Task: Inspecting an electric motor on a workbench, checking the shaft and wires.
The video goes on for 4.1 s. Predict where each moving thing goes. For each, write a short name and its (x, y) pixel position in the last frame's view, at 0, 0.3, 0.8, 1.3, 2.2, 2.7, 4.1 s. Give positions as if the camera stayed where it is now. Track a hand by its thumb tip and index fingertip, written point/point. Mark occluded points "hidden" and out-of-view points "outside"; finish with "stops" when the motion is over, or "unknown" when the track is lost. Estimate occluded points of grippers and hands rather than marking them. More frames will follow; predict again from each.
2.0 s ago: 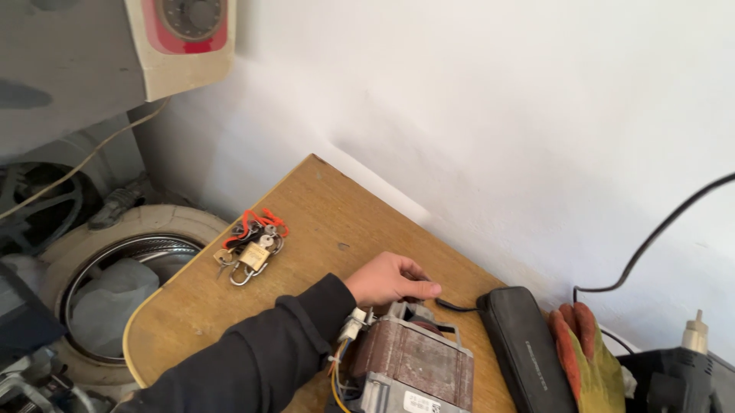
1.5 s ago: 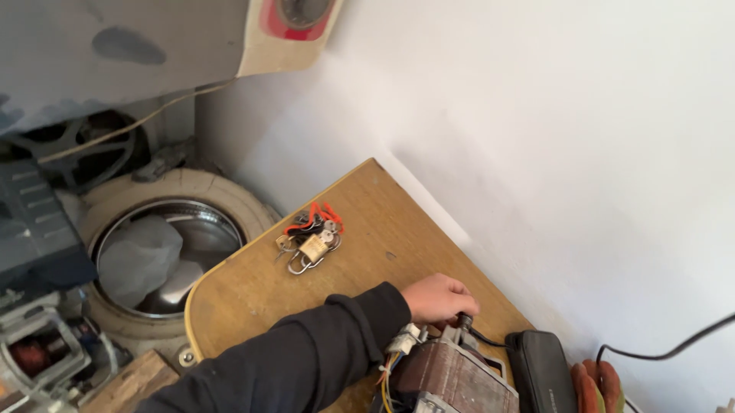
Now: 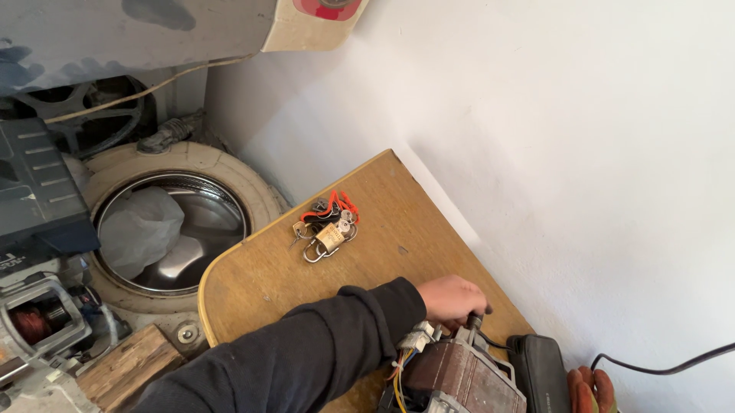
left hand: (484, 307)/(486, 315) (489, 322)/(484, 320) (490, 315)/(477, 318) (484, 308)/(477, 309) (488, 316)/(472, 315) (489, 318)/(471, 314) (478, 305)/(487, 309)

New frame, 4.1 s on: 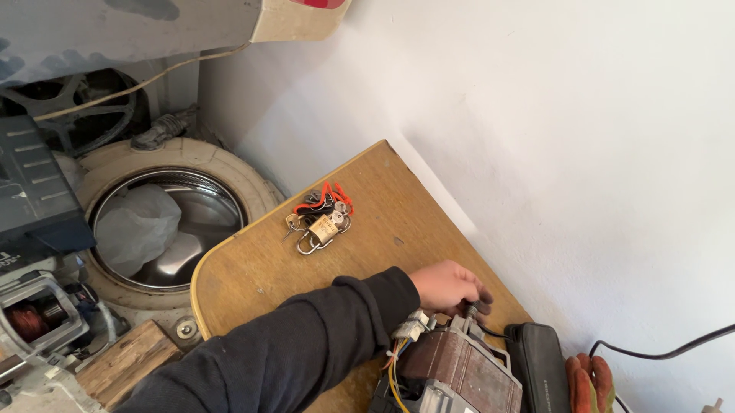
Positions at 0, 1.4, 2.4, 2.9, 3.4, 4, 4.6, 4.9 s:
left hand: (480, 297)/(490, 301) (482, 300)/(487, 303) (484, 298)/(484, 302) (478, 296)/(484, 300) (485, 303)/(486, 303) (485, 295)/(482, 298) (476, 303)/(465, 300) (477, 297)/(483, 298)

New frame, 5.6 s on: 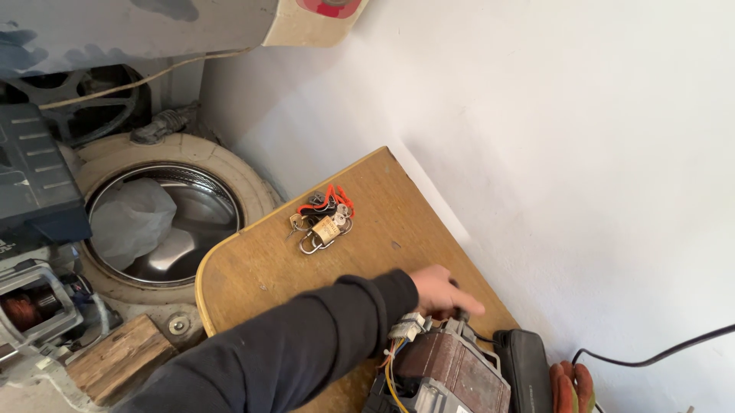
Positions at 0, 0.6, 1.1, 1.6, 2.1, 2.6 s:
left hand: (478, 309)/(463, 306) (477, 302)/(455, 291) (473, 299)/(460, 299) (475, 300)/(466, 307) (475, 301)/(468, 310) (481, 313)/(466, 319)
right hand: (553, 380)/(567, 375) (561, 374)/(571, 372) (563, 374)/(567, 373) (549, 368)/(551, 368) (555, 372)/(557, 372) (545, 374)/(551, 377)

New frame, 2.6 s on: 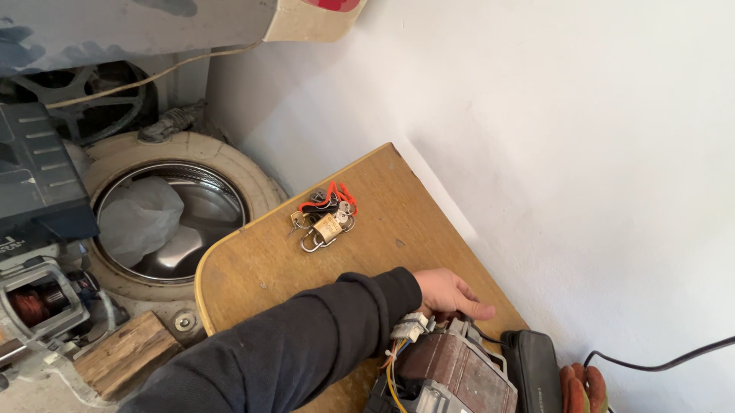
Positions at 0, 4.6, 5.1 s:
grooved metal motor shaft: (466, 318) (448, 330) (439, 327)
left hand: (492, 310)/(477, 316) (456, 335)/(463, 339) (437, 334)/(436, 317)

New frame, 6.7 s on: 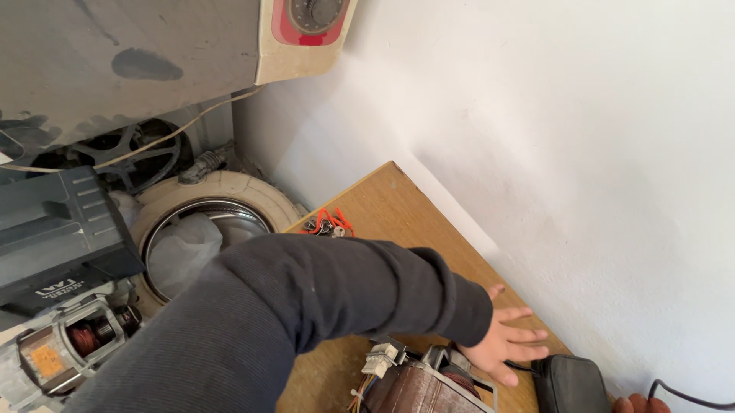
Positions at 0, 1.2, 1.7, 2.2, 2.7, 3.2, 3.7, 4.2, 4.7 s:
grooved metal motor shaft: (449, 340) (449, 340) (449, 340) (459, 343) (468, 332) (467, 337) (462, 334) (463, 333) (469, 330)
left hand: (511, 383)/(541, 359) (512, 382)/(541, 358) (475, 341)/(506, 335) (483, 355)/(440, 327) (488, 317)/(480, 315) (490, 320)/(476, 317) (489, 319)/(479, 324) (482, 320)/(480, 314) (479, 328)/(494, 325)
right hand: (627, 386)/(634, 391) (637, 395)/(642, 404) (614, 385)/(617, 395) (613, 353)/(615, 362) (645, 398)/(648, 409) (654, 400)/(656, 407) (651, 405)/(654, 411) (652, 412)/(661, 410) (664, 412)/(674, 404)

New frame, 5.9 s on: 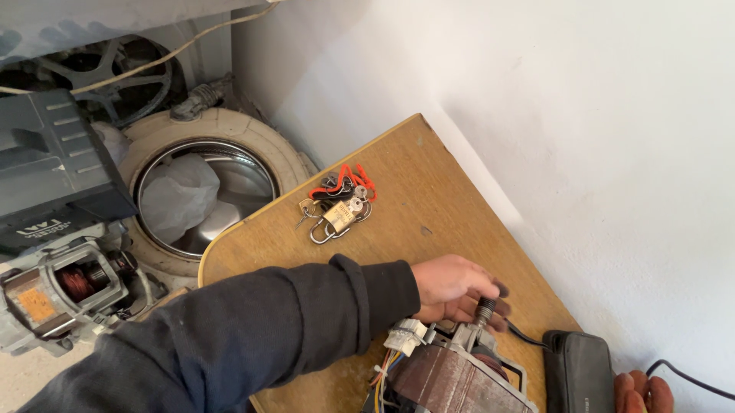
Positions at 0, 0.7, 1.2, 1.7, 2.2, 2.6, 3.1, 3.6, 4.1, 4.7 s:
left hand: (498, 291)/(498, 293) (499, 292)/(495, 296) (506, 308)/(494, 300) (499, 300)/(492, 294) (503, 304)/(494, 299) (496, 295)/(498, 292) (498, 297)/(500, 298) (500, 294)/(497, 298) (500, 299)/(494, 297) (506, 317)/(486, 308)
right hand: (629, 385)/(630, 385) (628, 386)/(632, 385) (639, 384)/(637, 385) (631, 384)/(634, 389) (633, 383)/(642, 395) (635, 381)/(642, 398) (629, 378)/(632, 398) (623, 381)/(625, 391) (635, 388)/(635, 394) (633, 387)/(635, 391)

